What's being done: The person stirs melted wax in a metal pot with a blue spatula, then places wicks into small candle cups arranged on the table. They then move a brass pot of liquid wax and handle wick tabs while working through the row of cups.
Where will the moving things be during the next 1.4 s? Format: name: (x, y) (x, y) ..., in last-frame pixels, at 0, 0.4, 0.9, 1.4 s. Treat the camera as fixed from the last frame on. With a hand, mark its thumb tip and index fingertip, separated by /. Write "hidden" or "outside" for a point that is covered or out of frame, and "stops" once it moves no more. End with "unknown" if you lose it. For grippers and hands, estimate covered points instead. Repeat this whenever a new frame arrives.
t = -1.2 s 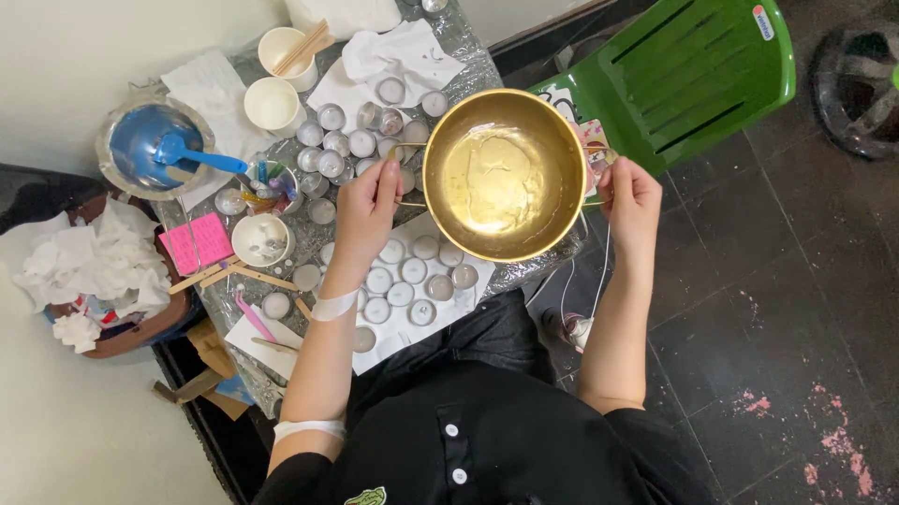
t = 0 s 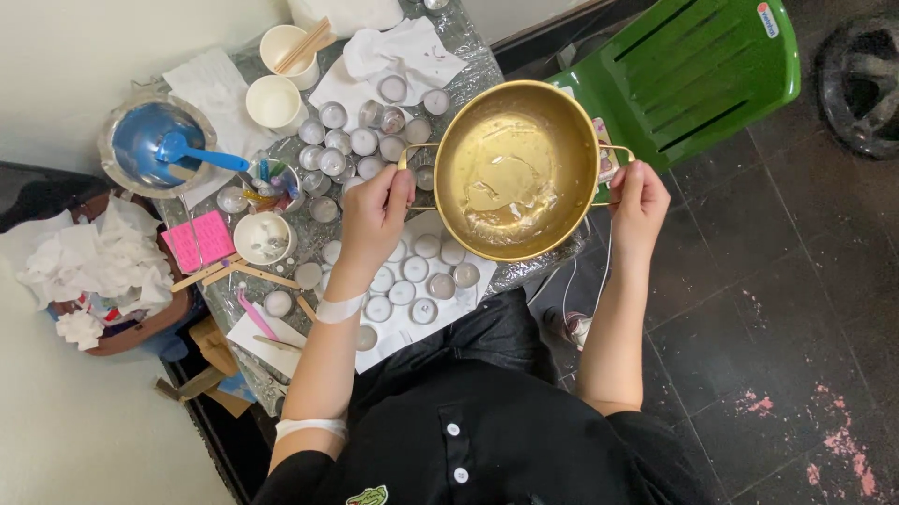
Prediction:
left hand: (406, 174)/(407, 193) (403, 167)/(406, 192) (408, 161)/(412, 186) (397, 214)/(396, 214)
right hand: (638, 163)/(616, 186) (636, 154)/(616, 180) (629, 142)/(607, 167) (725, 122)/(706, 141)

